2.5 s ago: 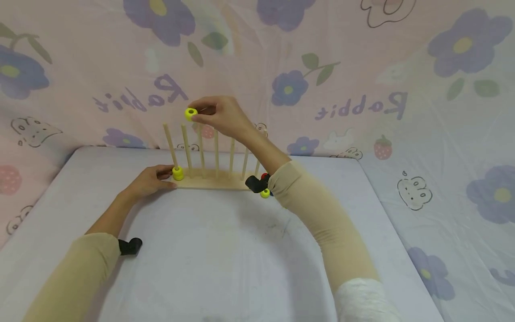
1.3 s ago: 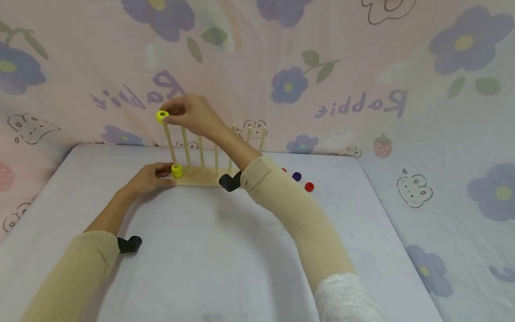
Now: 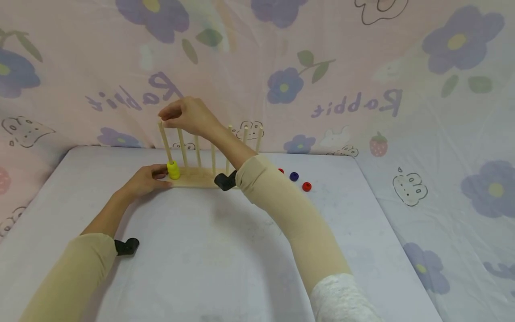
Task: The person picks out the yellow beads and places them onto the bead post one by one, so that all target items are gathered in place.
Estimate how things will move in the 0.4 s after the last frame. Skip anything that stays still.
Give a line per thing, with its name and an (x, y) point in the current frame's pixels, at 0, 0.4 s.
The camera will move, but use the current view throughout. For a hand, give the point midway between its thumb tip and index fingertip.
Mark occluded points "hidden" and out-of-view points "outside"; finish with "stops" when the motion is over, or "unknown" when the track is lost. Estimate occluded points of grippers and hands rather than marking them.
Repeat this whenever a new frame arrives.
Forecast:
right hand: (161, 119) (164, 109)

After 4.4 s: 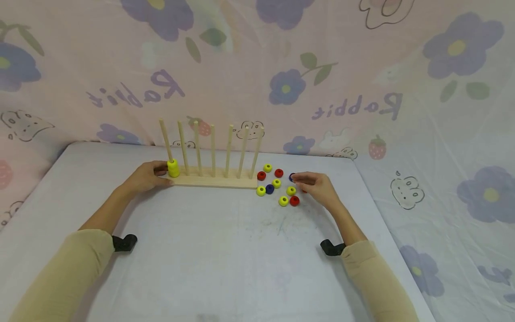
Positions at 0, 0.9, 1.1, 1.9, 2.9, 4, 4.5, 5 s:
yellow bead: (291, 191) (290, 192) (290, 192) (289, 185) (285, 160) (276, 135) (269, 123) (255, 117)
right hand: (297, 181) (295, 191) (293, 191) (291, 186) (286, 161) (279, 135) (271, 123) (257, 115)

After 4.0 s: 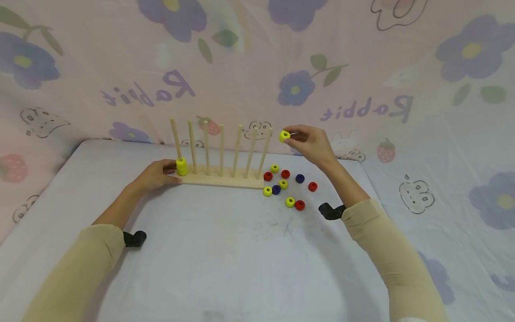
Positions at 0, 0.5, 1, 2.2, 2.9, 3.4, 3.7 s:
yellow bead: (285, 135) (278, 123) (265, 117) (216, 111) (190, 111) (175, 111) (171, 113)
right hand: (287, 136) (280, 123) (266, 115) (215, 110) (188, 111) (174, 110) (171, 112)

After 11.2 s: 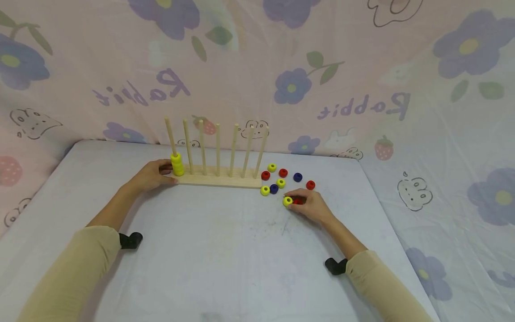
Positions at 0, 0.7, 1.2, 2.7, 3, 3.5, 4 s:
yellow bead: (287, 201) (289, 194) (292, 182) (292, 142) (291, 137) (285, 127) (272, 120)
right hand: (289, 202) (290, 195) (293, 184) (294, 142) (293, 136) (286, 127) (274, 121)

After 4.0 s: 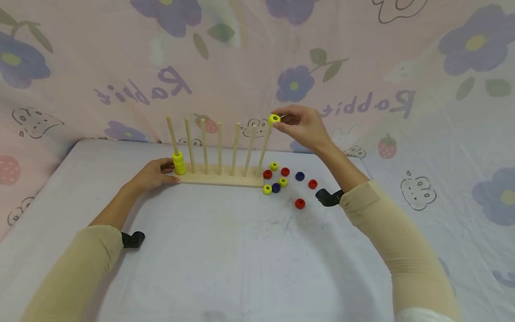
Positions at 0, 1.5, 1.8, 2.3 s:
yellow bead: (274, 119) (223, 113) (209, 109) (191, 109)
right hand: (276, 119) (221, 112) (208, 109) (191, 108)

